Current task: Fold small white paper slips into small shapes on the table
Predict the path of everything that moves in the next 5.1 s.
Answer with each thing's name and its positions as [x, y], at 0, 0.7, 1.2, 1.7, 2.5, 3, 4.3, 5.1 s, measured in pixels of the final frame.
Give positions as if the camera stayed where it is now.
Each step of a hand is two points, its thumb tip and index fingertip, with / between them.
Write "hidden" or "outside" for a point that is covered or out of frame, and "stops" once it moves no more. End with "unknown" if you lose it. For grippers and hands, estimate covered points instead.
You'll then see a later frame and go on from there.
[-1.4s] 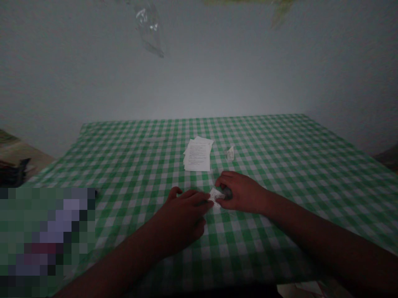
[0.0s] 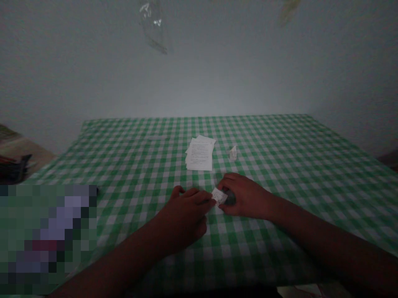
left hand: [201, 218]/[218, 206] [201, 219]/[220, 206] [205, 230]/[224, 213] [197, 222]/[220, 207] [197, 223]/[219, 207] [197, 223]/[219, 208] [203, 230]/[223, 211] [203, 231]/[222, 211]
right hand: [223, 206]/[220, 195] [221, 203]/[220, 193] [223, 204]/[220, 194] [221, 205]/[220, 194] [223, 206]/[220, 194] [223, 208]/[220, 195] [221, 200]/[220, 193] [217, 188]/[223, 190]

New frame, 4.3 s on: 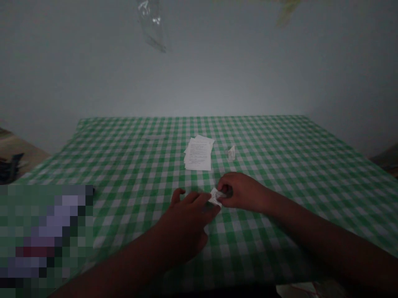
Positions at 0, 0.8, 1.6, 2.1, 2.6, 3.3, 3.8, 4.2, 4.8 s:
small folded white paper slip: [215, 198] [217, 199] [215, 197] [214, 190] [209, 195] [209, 196] [208, 194] [207, 192] [204, 192]
left hand: [202, 230]/[222, 211] [202, 231]/[221, 211] [210, 214]/[219, 210] [210, 210]/[213, 207] [205, 206]/[207, 195] [203, 202]/[205, 202] [201, 200]/[201, 200] [202, 194]/[200, 197] [200, 195]/[199, 197]
right hand: [220, 200]/[219, 193] [216, 188]/[222, 190] [219, 196]/[223, 196] [227, 192]/[227, 193] [218, 201]/[214, 202] [218, 203]/[213, 202] [215, 198]/[215, 201] [213, 192]/[216, 194] [211, 209]/[203, 194]

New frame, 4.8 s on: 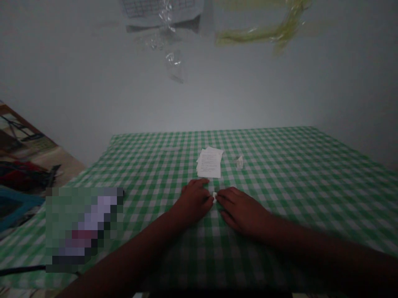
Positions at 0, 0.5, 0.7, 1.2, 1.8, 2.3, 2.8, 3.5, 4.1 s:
left hand: [211, 199]/[210, 202] [208, 199]/[213, 192] [208, 200]/[212, 192] [208, 201]/[212, 193] [209, 201]/[213, 200] [210, 201]/[213, 200] [209, 201]/[213, 201] [213, 206]/[219, 197] [213, 207]/[219, 206]
right hand: [222, 212]/[214, 199] [221, 217]/[214, 199] [222, 218]/[214, 199] [223, 220]/[213, 199] [222, 213]/[214, 202] [222, 211]/[215, 207] [223, 211]/[215, 208] [228, 207]/[219, 205] [234, 210]/[226, 214]

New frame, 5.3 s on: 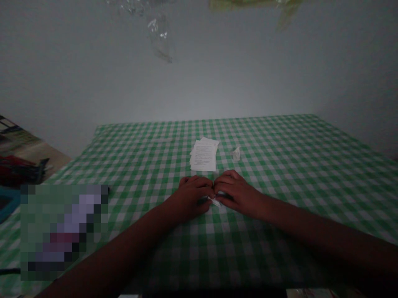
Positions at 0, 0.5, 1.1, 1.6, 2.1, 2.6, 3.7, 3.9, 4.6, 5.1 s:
left hand: [209, 203]/[214, 201] [209, 203]/[213, 203] [209, 202]/[216, 203] [211, 204]/[218, 196] [212, 207]/[217, 198] [212, 208]/[215, 204] [213, 210]/[216, 203] [209, 212]/[217, 202] [207, 204]/[215, 206] [207, 208]/[214, 206]
right hand: [216, 200]/[215, 197] [218, 207]/[213, 195] [218, 204]/[218, 198] [216, 201]/[218, 196] [217, 197]/[217, 197] [220, 198]/[219, 194] [222, 189]/[223, 189] [220, 192]/[221, 190] [212, 209]/[217, 195] [220, 199]/[218, 196]

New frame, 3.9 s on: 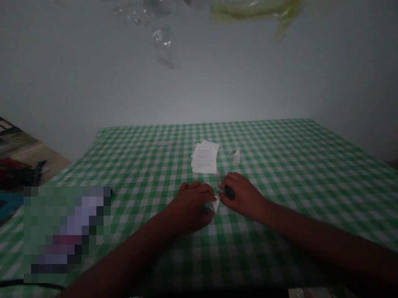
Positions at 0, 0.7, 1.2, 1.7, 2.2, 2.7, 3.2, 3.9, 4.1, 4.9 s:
small folded white paper slip: [216, 202] [215, 203] [215, 206] [215, 206] [217, 201] [211, 192] [217, 193] stops
left hand: [211, 213]/[218, 204] [208, 205]/[216, 207] [209, 210]/[215, 208] [212, 216]/[213, 211] [214, 208]/[215, 206] [208, 201]/[213, 196] [215, 201]/[220, 196] [217, 200]/[221, 195] [218, 200]/[221, 194] [215, 198]/[220, 191]
right hand: [221, 194]/[222, 192] [213, 210]/[219, 196] [221, 200]/[219, 197] [215, 217]/[218, 198] [225, 207]/[218, 193] [222, 201]/[222, 203] [220, 196]/[220, 194] [221, 195]/[220, 193] [222, 197]/[220, 195] [223, 193]/[217, 192]

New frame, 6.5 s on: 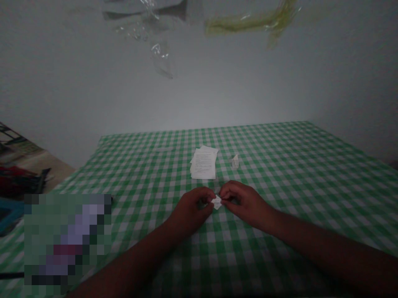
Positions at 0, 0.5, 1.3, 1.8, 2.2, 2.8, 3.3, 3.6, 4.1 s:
small folded white paper slip: [216, 202] [217, 206] [218, 206] [216, 205] [213, 205] [214, 204] [214, 206] [216, 210] [217, 208]
left hand: [212, 205]/[215, 202] [213, 217]/[219, 210] [209, 220]/[219, 211] [209, 217]/[218, 212] [200, 223]/[216, 214] [211, 226]/[218, 213] [212, 213]/[212, 215] [215, 214]/[217, 210] [215, 207]/[215, 209]
right hand: [223, 201]/[221, 199] [223, 212]/[218, 210] [231, 206]/[231, 208] [228, 215]/[221, 209] [227, 217]/[219, 213] [230, 220]/[216, 211] [223, 214]/[215, 213] [220, 212]/[219, 213] [220, 206]/[218, 207]

